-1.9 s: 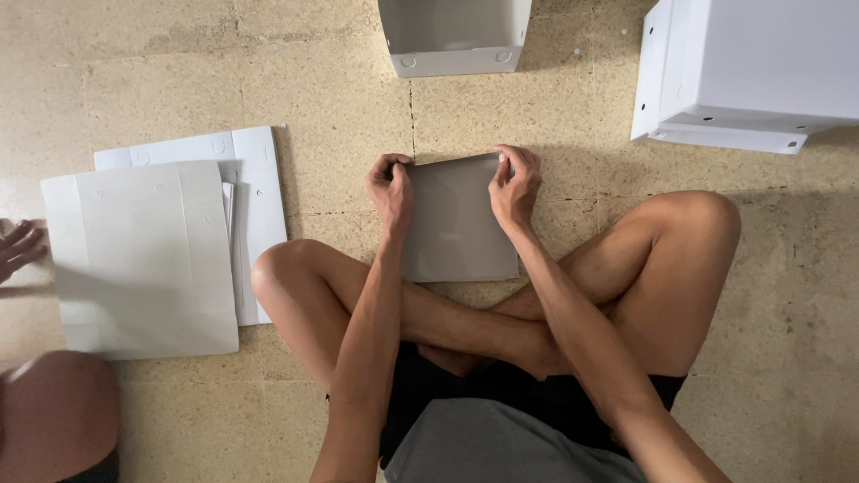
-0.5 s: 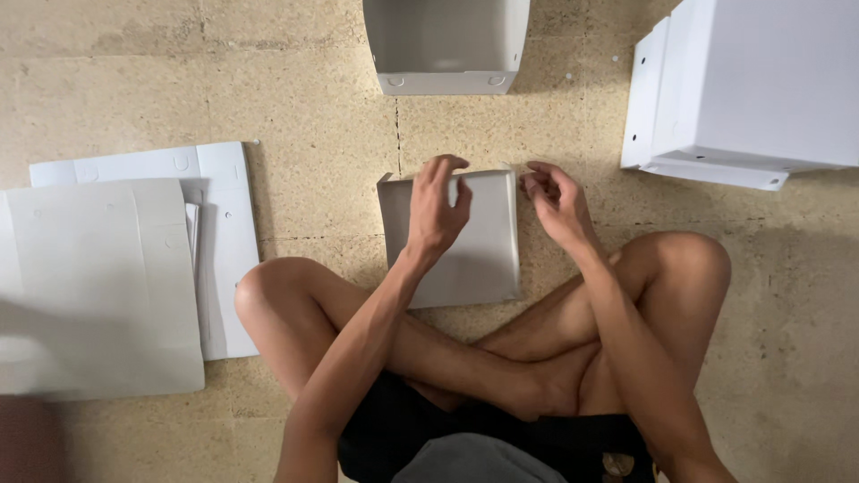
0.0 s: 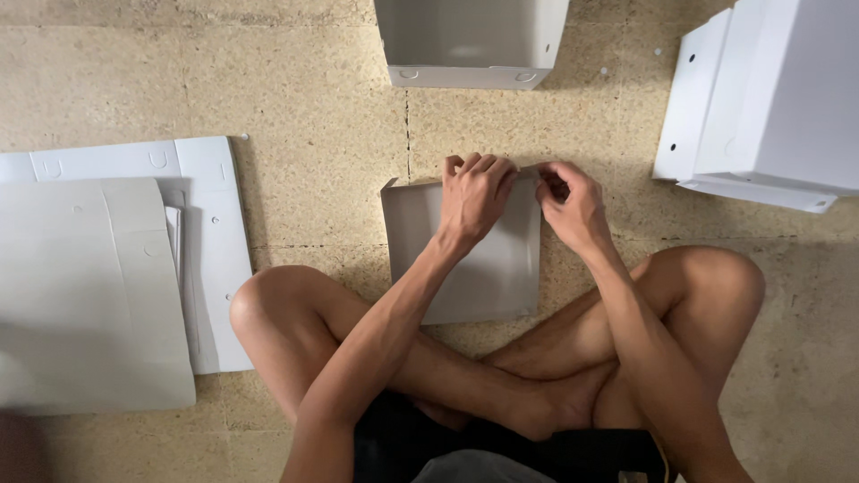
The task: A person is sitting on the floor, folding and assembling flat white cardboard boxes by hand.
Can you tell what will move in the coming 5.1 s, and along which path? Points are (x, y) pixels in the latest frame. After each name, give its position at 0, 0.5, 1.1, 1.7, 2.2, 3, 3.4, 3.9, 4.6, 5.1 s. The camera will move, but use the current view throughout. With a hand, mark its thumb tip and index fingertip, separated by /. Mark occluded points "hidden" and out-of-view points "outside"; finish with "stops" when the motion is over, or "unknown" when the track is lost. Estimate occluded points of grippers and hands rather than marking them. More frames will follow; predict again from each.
shallow grey-white cardboard box lid: (463, 248) (461, 248) (463, 248) (462, 249) (461, 249) (457, 249) (457, 250) (460, 250) (438, 197) (399, 189)
left hand: (515, 177)/(511, 174) (513, 174)/(507, 171) (505, 171)/(499, 172) (514, 172)/(510, 175) (520, 177)/(511, 177) (516, 178)/(513, 175) (515, 180)/(516, 177) (516, 183)/(516, 180) (497, 198)/(492, 192) (491, 239)/(479, 236)
right hand: (535, 180)/(532, 168) (536, 169)/(531, 168) (535, 175)/(540, 177) (527, 184)/(525, 182) (529, 182)/(521, 175) (506, 225)/(534, 192) (503, 228)/(545, 193) (501, 228)/(534, 188) (526, 191)/(530, 190) (492, 230)/(480, 231)

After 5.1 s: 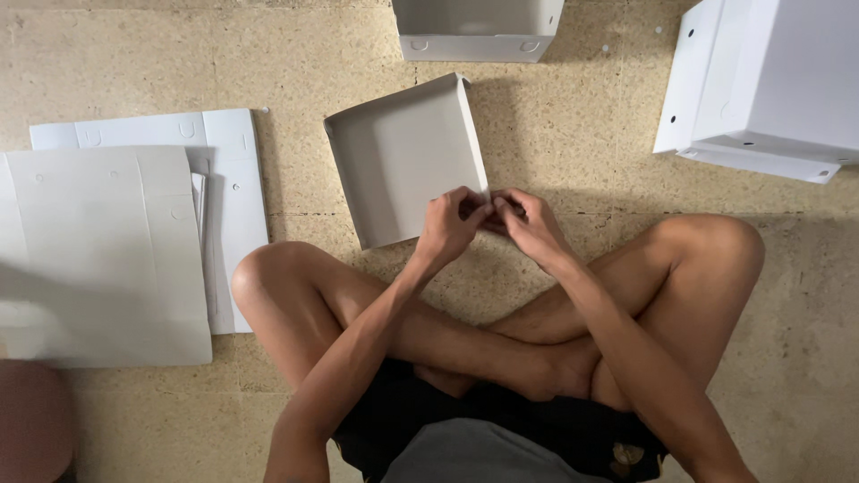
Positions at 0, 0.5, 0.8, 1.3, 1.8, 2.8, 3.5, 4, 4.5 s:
shallow grey-white cardboard box lid: (407, 160) (394, 163) stops
left hand: (494, 210)/(482, 208) (471, 215)/(464, 220) (464, 217)/(463, 221) stops
right hand: (494, 198)/(483, 200) (472, 210)/(472, 215) (472, 212)/(478, 231) (472, 213)/(471, 225) (477, 213)/(470, 223) (467, 209)/(468, 221) (467, 206)/(465, 214) stops

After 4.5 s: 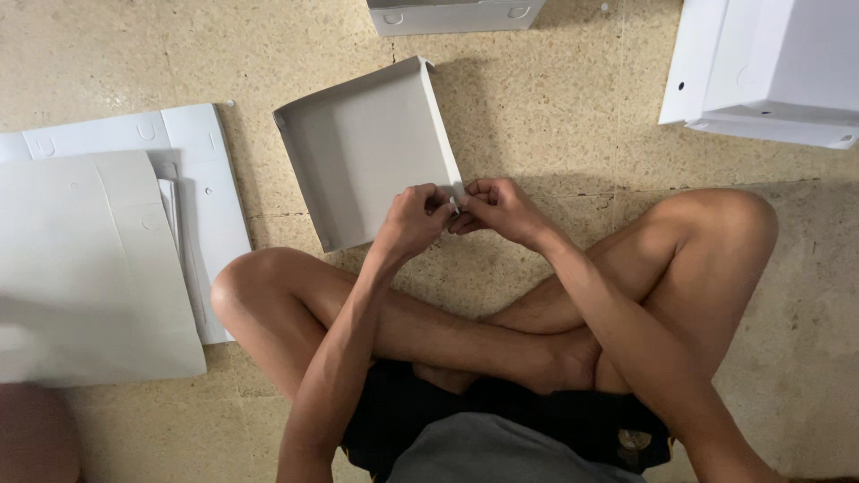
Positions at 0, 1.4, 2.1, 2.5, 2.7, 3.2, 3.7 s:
left hand: (451, 208)/(451, 210) (456, 209)/(450, 212) (458, 208)/(453, 205) (454, 206)/(454, 203) (447, 205)/(451, 203) (447, 207)/(447, 210) (437, 200)/(437, 197)
right hand: (455, 197)/(455, 206) (450, 200)/(451, 203) (445, 204)/(450, 207) (455, 197)/(455, 203) (452, 201)/(452, 207) (451, 212)/(446, 206) (448, 214)/(448, 218)

